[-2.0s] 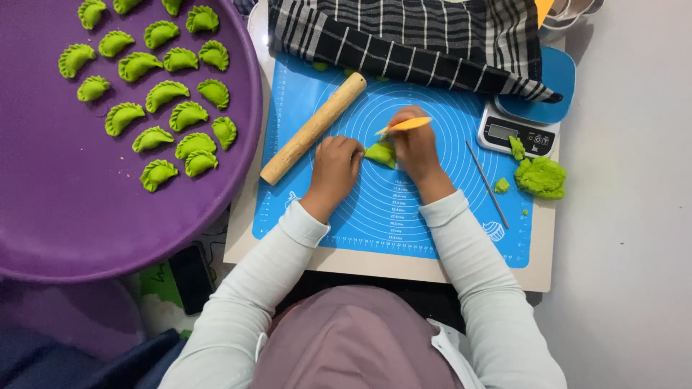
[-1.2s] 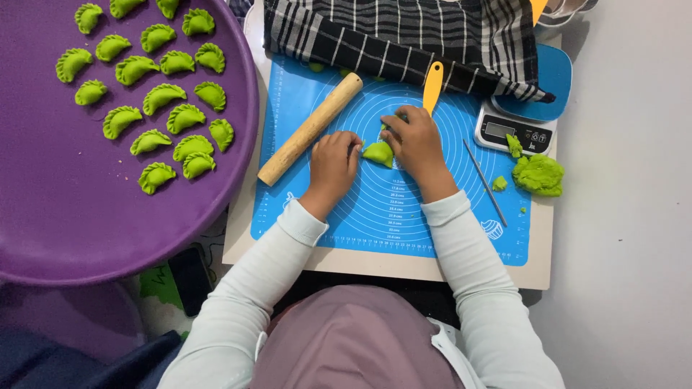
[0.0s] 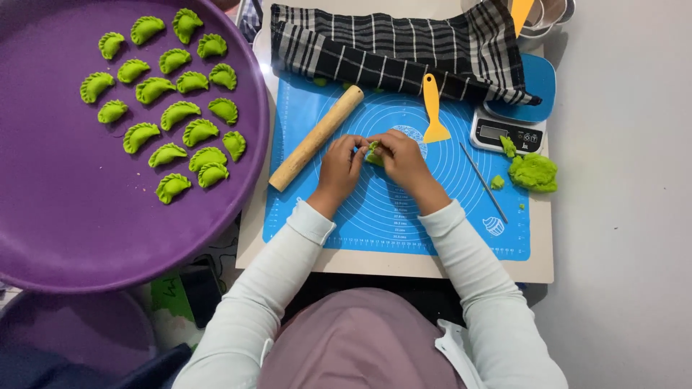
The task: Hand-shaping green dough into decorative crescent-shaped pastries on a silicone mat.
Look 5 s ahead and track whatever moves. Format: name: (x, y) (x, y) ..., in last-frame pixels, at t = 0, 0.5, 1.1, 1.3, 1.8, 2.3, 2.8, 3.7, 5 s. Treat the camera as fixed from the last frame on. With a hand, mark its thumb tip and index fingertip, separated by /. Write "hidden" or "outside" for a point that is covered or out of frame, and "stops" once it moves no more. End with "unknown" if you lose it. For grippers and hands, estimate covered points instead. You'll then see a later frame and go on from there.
green crescent pastry: (374, 159) (374, 159) (374, 159) (374, 159) (380, 158) (377, 128) (354, 131) (370, 146) (365, 142)
green dough trimming: (374, 147) (430, 153) (491, 160) stops
left hand: (365, 146)/(367, 148) (366, 149)/(370, 143) (366, 148)/(369, 141) (365, 147)/(368, 139) (362, 145)/(366, 137) (357, 139)/(363, 131) (361, 137)/(364, 132) (374, 152)/(373, 134) (373, 149)/(370, 135)
right hand: (375, 146)/(367, 141) (475, 144)/(474, 138) (495, 166)/(498, 157) (494, 162)/(498, 152) (382, 171)/(382, 152) (369, 132)/(377, 125) (359, 145)/(358, 132) (370, 135)/(372, 140) (369, 133)/(373, 135)

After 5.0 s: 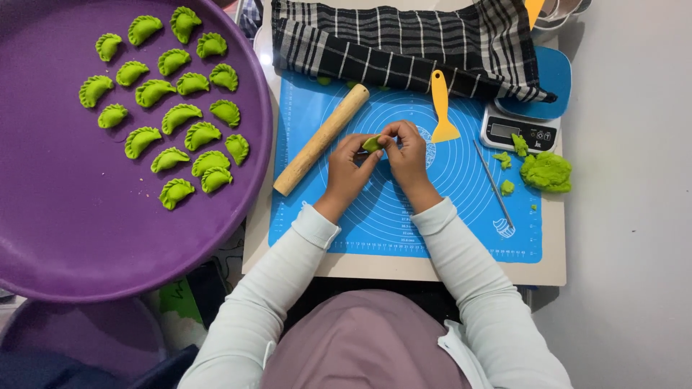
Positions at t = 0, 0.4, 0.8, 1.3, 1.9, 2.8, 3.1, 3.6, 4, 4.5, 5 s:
left hand: (380, 150)/(377, 136) (381, 150)/(378, 137) (383, 148)/(378, 136) (373, 142)/(375, 132) (371, 140)/(374, 133) (378, 150)/(371, 125) (384, 157)/(375, 125) (384, 157)/(375, 124) (383, 158)/(372, 121) (380, 153)/(368, 122) (386, 156)/(380, 137)
right hand: (376, 134)/(380, 136) (379, 136)/(377, 131) (382, 133)/(383, 138) (380, 135)/(382, 128) (390, 128)/(379, 128) (382, 136)/(379, 125) (382, 132)/(385, 140) (383, 135)/(385, 143) (398, 138)/(383, 127) (397, 127)/(386, 132) (385, 131)/(384, 140)

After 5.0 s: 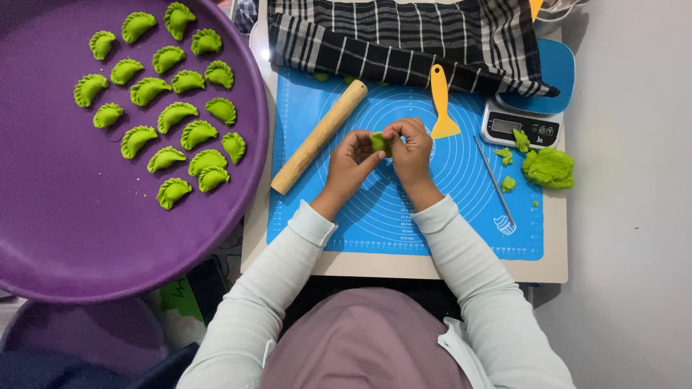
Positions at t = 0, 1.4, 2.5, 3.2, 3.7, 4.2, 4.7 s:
right hand: (383, 128)/(382, 137) (374, 136)/(377, 127) (397, 121)/(385, 123) (389, 127)/(383, 123) (392, 124)/(385, 126) (378, 133)/(383, 139) (384, 126)/(380, 124)

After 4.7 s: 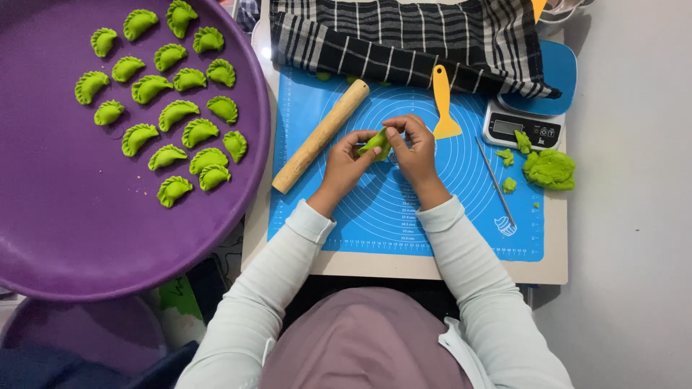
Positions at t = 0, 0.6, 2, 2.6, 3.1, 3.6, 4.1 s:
left hand: (381, 149)/(379, 131) (377, 146)/(375, 129) stops

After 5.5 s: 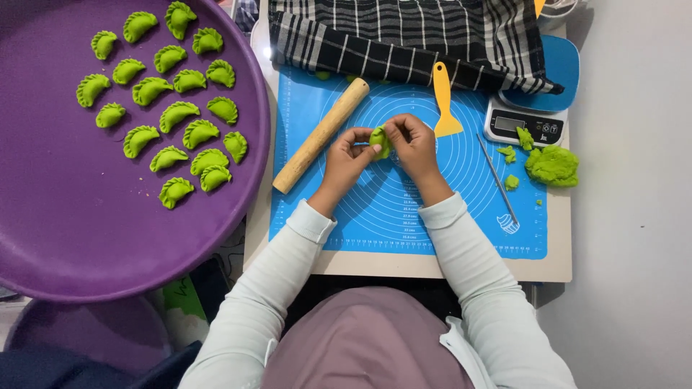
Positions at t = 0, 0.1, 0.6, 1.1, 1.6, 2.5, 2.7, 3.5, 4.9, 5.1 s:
left hand: (380, 146)/(376, 131) (381, 148)/(377, 132) (382, 149)/(375, 132) (384, 151)/(377, 132) (379, 145)/(374, 127) (369, 137)/(370, 135) (368, 139)/(369, 134) (379, 147)/(376, 130) stops
right hand: (386, 121)/(382, 124) (384, 123)/(384, 120) (388, 121)/(387, 130) (386, 124)/(386, 134) (380, 125)/(381, 133) (383, 125)/(377, 140) (373, 131)/(376, 133) (381, 129)/(380, 130) stops

